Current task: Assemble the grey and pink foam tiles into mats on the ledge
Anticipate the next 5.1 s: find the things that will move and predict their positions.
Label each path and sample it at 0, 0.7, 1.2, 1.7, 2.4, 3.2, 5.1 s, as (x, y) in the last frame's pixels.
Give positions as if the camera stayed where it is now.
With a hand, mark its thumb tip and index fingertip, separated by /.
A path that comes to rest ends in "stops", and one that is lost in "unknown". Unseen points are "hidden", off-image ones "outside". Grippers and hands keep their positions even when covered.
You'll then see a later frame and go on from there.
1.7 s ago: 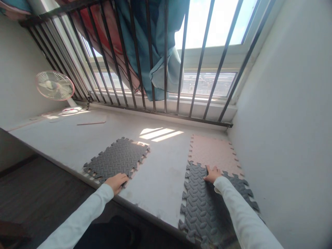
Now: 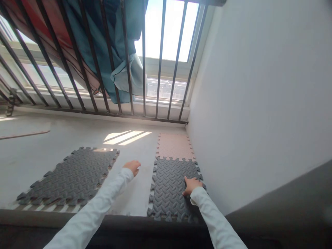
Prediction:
pink foam tile: (174, 146) (176, 146) (176, 146) (176, 145) (167, 129) (74, 176) (74, 176)
left hand: (136, 170)/(140, 168) (157, 157)/(159, 155) (158, 156)/(161, 154) (160, 148)/(163, 147) (154, 122)/(157, 122) (20, 181)/(37, 172) (150, 221)/(153, 213)

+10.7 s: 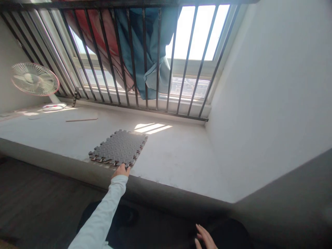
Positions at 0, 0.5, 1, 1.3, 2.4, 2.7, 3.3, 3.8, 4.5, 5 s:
grey foam tile: (120, 148) (120, 148) (142, 155) (180, 168) (187, 170) (194, 171) (196, 171) stops
left hand: (128, 166)/(125, 167) (128, 166)/(126, 166) (159, 172)/(157, 174) (207, 208)/(206, 197) (168, 187)/(171, 179) (176, 187)/(179, 179) (179, 185)/(180, 177) (179, 185)/(180, 178) (180, 187)/(181, 179) (176, 187)/(178, 179)

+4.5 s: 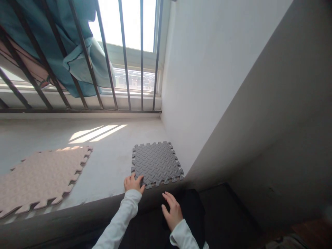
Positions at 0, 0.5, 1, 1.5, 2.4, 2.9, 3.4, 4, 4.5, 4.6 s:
pink foam tile: (44, 177) (44, 177) (40, 177) (67, 174) (110, 171) (107, 171) (103, 172) stops
left hand: (141, 186)/(142, 177) (137, 188)/(139, 179) (66, 190)/(75, 184) (95, 180)/(98, 174) (135, 182)/(138, 174) (133, 179)/(136, 173) (129, 182)/(132, 177) (129, 185)/(130, 176) (130, 183)/(133, 180) (131, 182)/(134, 181)
right hand: (165, 205)/(162, 194) (162, 175)/(168, 162) (161, 175)/(165, 160) stops

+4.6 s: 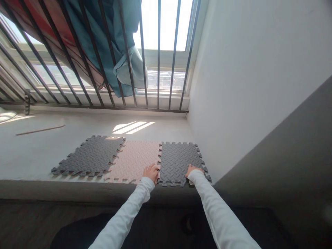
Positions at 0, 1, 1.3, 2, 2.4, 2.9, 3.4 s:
left hand: (157, 176)/(159, 175) (162, 171)/(161, 161) (163, 170)/(161, 161) (166, 160)/(164, 154) (164, 153)/(163, 148) (164, 153)/(163, 149) (162, 149)/(161, 145)

